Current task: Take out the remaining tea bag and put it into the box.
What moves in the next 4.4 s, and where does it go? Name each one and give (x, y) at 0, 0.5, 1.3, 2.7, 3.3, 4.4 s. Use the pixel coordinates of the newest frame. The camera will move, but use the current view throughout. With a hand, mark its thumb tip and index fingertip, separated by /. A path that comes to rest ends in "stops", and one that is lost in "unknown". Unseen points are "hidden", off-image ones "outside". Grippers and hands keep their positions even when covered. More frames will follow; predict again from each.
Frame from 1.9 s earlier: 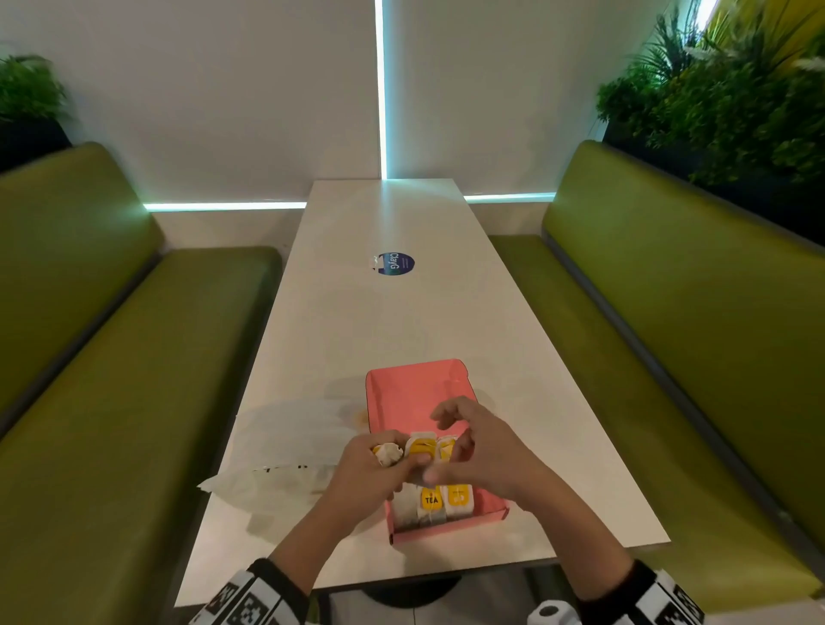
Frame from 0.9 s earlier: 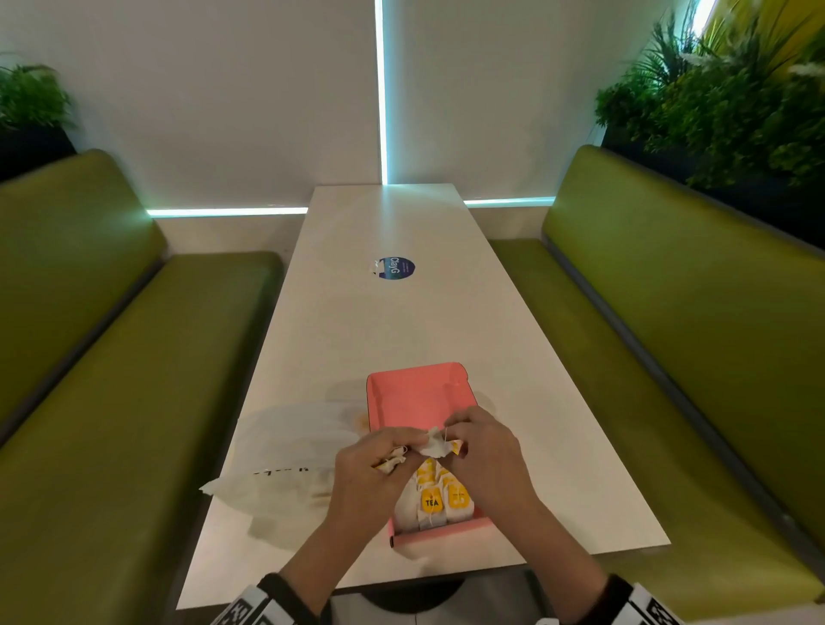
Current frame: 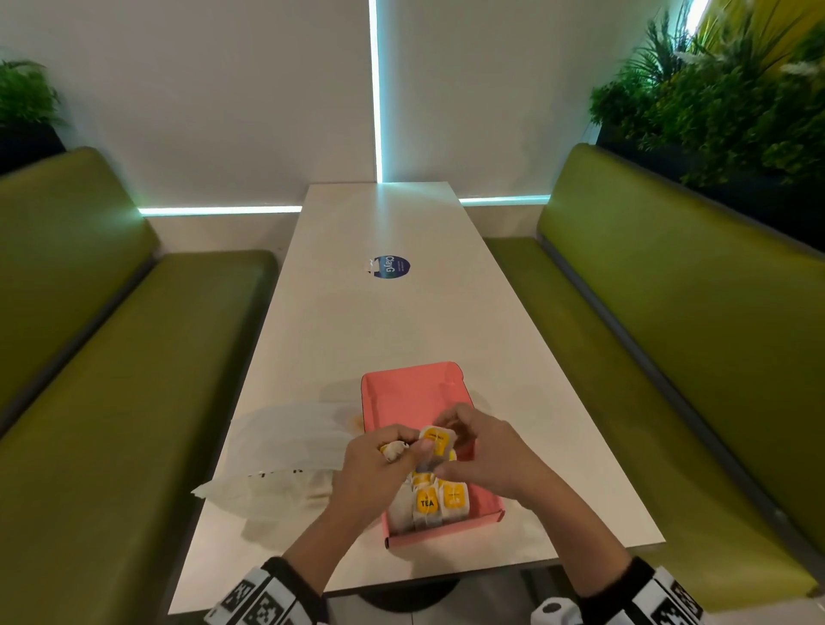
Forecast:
white tea bag with yellow tag: (437, 445) (476, 459) (464, 455) (463, 451) hidden hidden
left hand: (427, 440)/(429, 445) (453, 485)/(457, 454) (442, 499)/(452, 474) (451, 492)/(440, 444) (435, 473)/(430, 454) (419, 457)/(429, 464)
right hand: (435, 468)/(434, 434) (482, 452)/(479, 450) (481, 491)/(471, 469) (475, 454)/(470, 449) (429, 439)/(431, 438) (438, 458)/(416, 460)

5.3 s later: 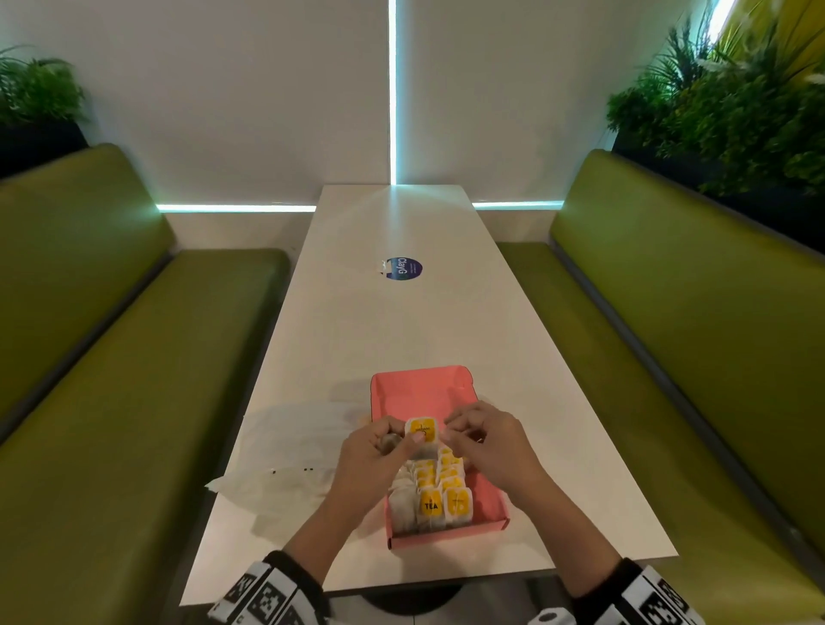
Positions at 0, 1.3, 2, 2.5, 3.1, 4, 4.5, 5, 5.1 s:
white tea bag with yellow tag: (421, 433) (432, 432) (435, 429) (452, 452) (468, 462) (472, 477) (470, 471) hidden hidden
left hand: (419, 431)/(415, 441) (423, 430)/(417, 427) (423, 431)/(423, 436) (444, 458)/(439, 459) (441, 527)/(450, 518) stops
right hand: (441, 433)/(442, 437) (433, 451)/(436, 442) (438, 459)/(435, 435) (449, 470)/(451, 454) (482, 452)/(478, 445) (468, 475)/(474, 467) (482, 462)/(478, 446) (476, 471)/(469, 478) (475, 464)/(465, 464)

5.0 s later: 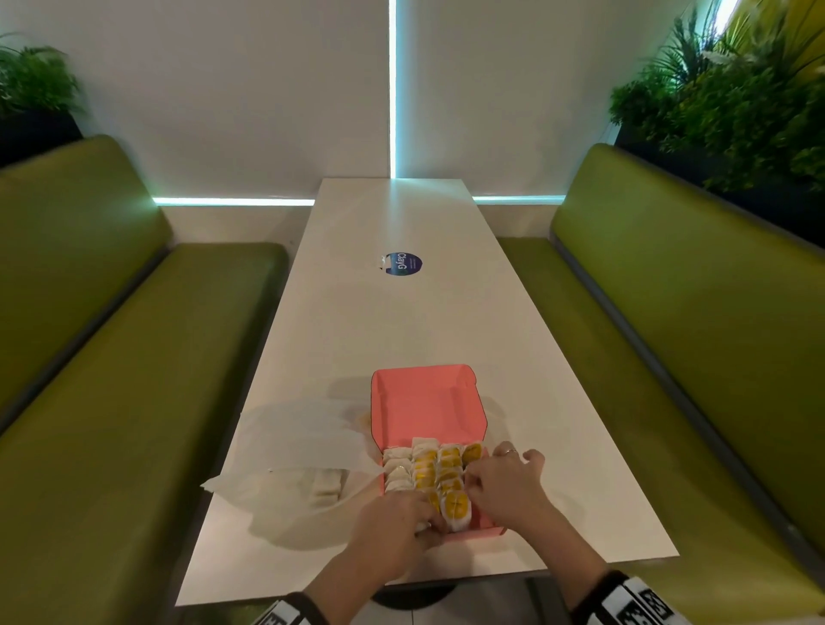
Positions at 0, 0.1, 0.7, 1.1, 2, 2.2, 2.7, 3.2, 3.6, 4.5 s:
white tea bag with yellow tag: hidden hidden hidden hidden (448, 482) (447, 490) (461, 439) (477, 443) (466, 447) (449, 453)
left hand: (445, 527)/(451, 517) (445, 527)/(453, 518) (404, 438)/(426, 472) (376, 427)/(421, 442) (431, 468)/(430, 464) (422, 456)/(422, 460) (424, 485)/(425, 477) (406, 450)/(415, 451) (408, 443)/(411, 440) (407, 440)/(413, 435)
right hand: (476, 471)/(469, 477) (475, 463)/(465, 463) (433, 467)/(435, 471) (416, 477)/(424, 471) (440, 492)/(445, 477) (444, 498)/(457, 489) (454, 445)/(459, 446) (467, 457)/(457, 445) (433, 448)/(429, 443) (414, 451)/(401, 443)

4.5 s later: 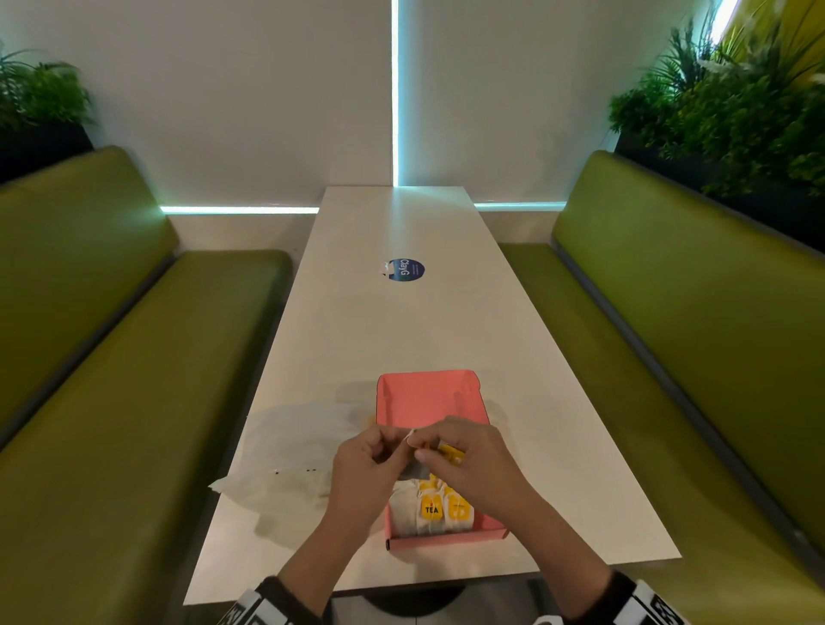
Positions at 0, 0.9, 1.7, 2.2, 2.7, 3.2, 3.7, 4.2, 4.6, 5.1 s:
white tea bag with yellow tag: (451, 452) (456, 436) (462, 426) (463, 418) (469, 408) (479, 397) (488, 403) (481, 408) (482, 405) (497, 413)
white tea bag with yellow tag: (410, 454) (376, 452) (390, 445) (383, 426) (390, 439) (392, 425) (393, 432) (393, 419) (391, 419) (396, 423)
left hand: (410, 440)/(416, 435) (378, 435)/(380, 440) (391, 435)/(392, 437) (383, 422)/(390, 414) (395, 423)/(409, 427) (410, 424)/(412, 422) (403, 418)/(411, 407) (406, 412)/(404, 397) (405, 414)/(401, 400) (397, 423)/(405, 398)
right hand: (418, 451)/(405, 443) (452, 453)/(447, 422) (444, 441)/(455, 430) (451, 420)/(454, 405) (455, 407)/(457, 395) (465, 398)/(465, 387) (474, 412)/(472, 407) (465, 417)/(471, 415) (462, 411)/(473, 411) (445, 427)/(485, 431)

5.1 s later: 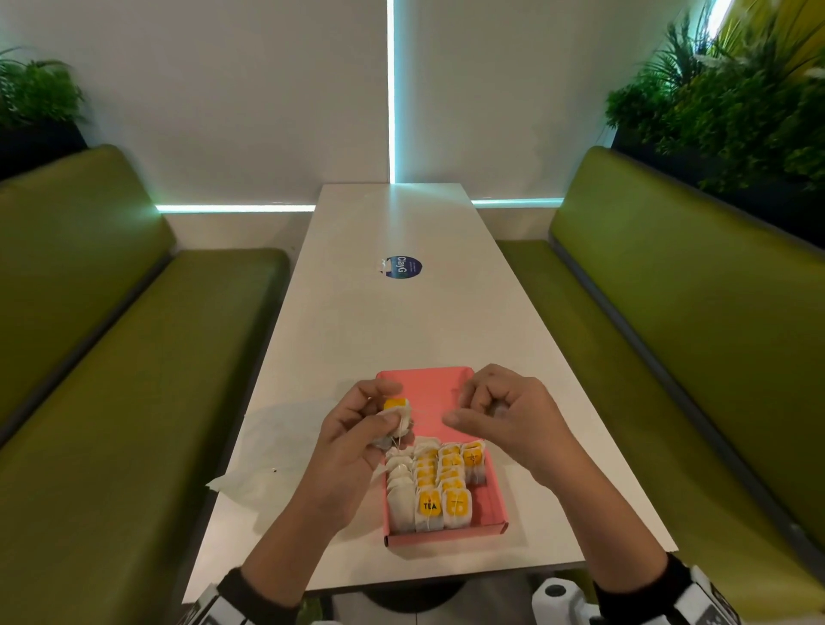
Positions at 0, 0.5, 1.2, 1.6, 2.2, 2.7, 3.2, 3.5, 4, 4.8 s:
white tea bag with yellow tag: (494, 408) (465, 413) (426, 419) (429, 424) (420, 421) (417, 418) (412, 413) (392, 401) (390, 431) (379, 420)
white tea bag with yellow tag: (393, 420) (396, 431) (362, 422) hidden hidden hidden hidden (405, 466) (431, 409) (426, 420)
left hand: (394, 420)/(402, 395) (401, 415)/(407, 399) (396, 398)/(386, 401) (418, 406)/(433, 406) (413, 402)/(428, 401) (415, 400)/(424, 410) (407, 398)/(414, 403) (376, 379)/(386, 384) (441, 412)/(435, 397) (419, 399)/(403, 381)
right hand: (442, 424)/(482, 427) (428, 411)/(418, 413) (434, 401)/(432, 409) (433, 399)/(433, 409) (430, 409)/(438, 423) (428, 423)/(421, 432) (408, 444)/(418, 459) (410, 435)/(412, 442) (446, 383)/(446, 394) (425, 402)/(418, 383)

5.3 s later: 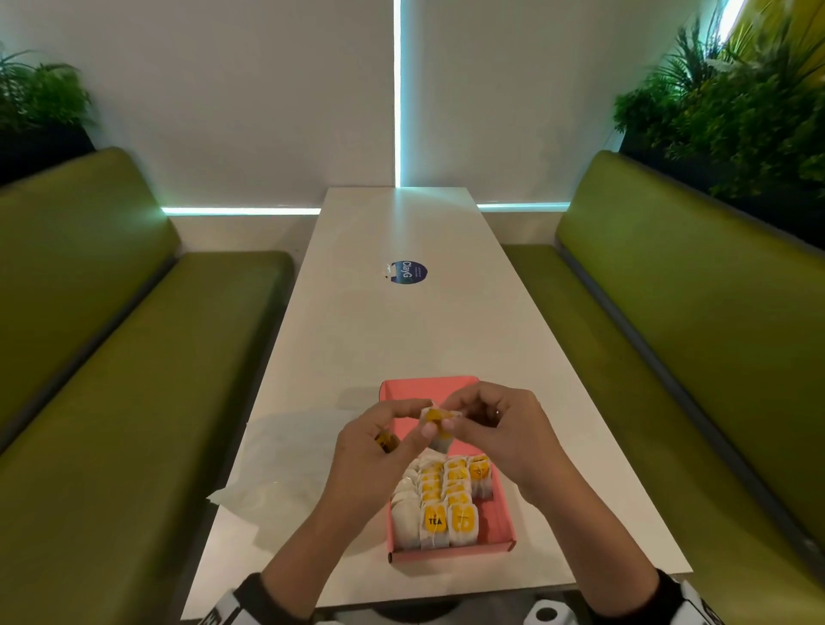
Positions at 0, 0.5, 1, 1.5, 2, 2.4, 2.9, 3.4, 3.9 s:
white tea bag with yellow tag: (438, 427) (426, 435) (433, 444) (428, 443) (425, 432) (441, 434) (428, 423) (406, 410) (414, 417)
left hand: (431, 423)/(431, 403) (419, 424)/(421, 401) (427, 435)/(421, 411) (432, 440)/(432, 434) (425, 428)/(419, 424) (428, 431)/(431, 428) (418, 416)/(421, 414) (400, 409)/(399, 406) (406, 412)/(407, 411)
right hand: (438, 420)/(439, 410) (442, 442)/(458, 448) (445, 458)/(458, 430) (476, 424)/(458, 425) (459, 433)/(493, 459) (422, 442)/(436, 443) (420, 448)/(410, 436) (420, 429)/(422, 417) (417, 447)/(417, 431)

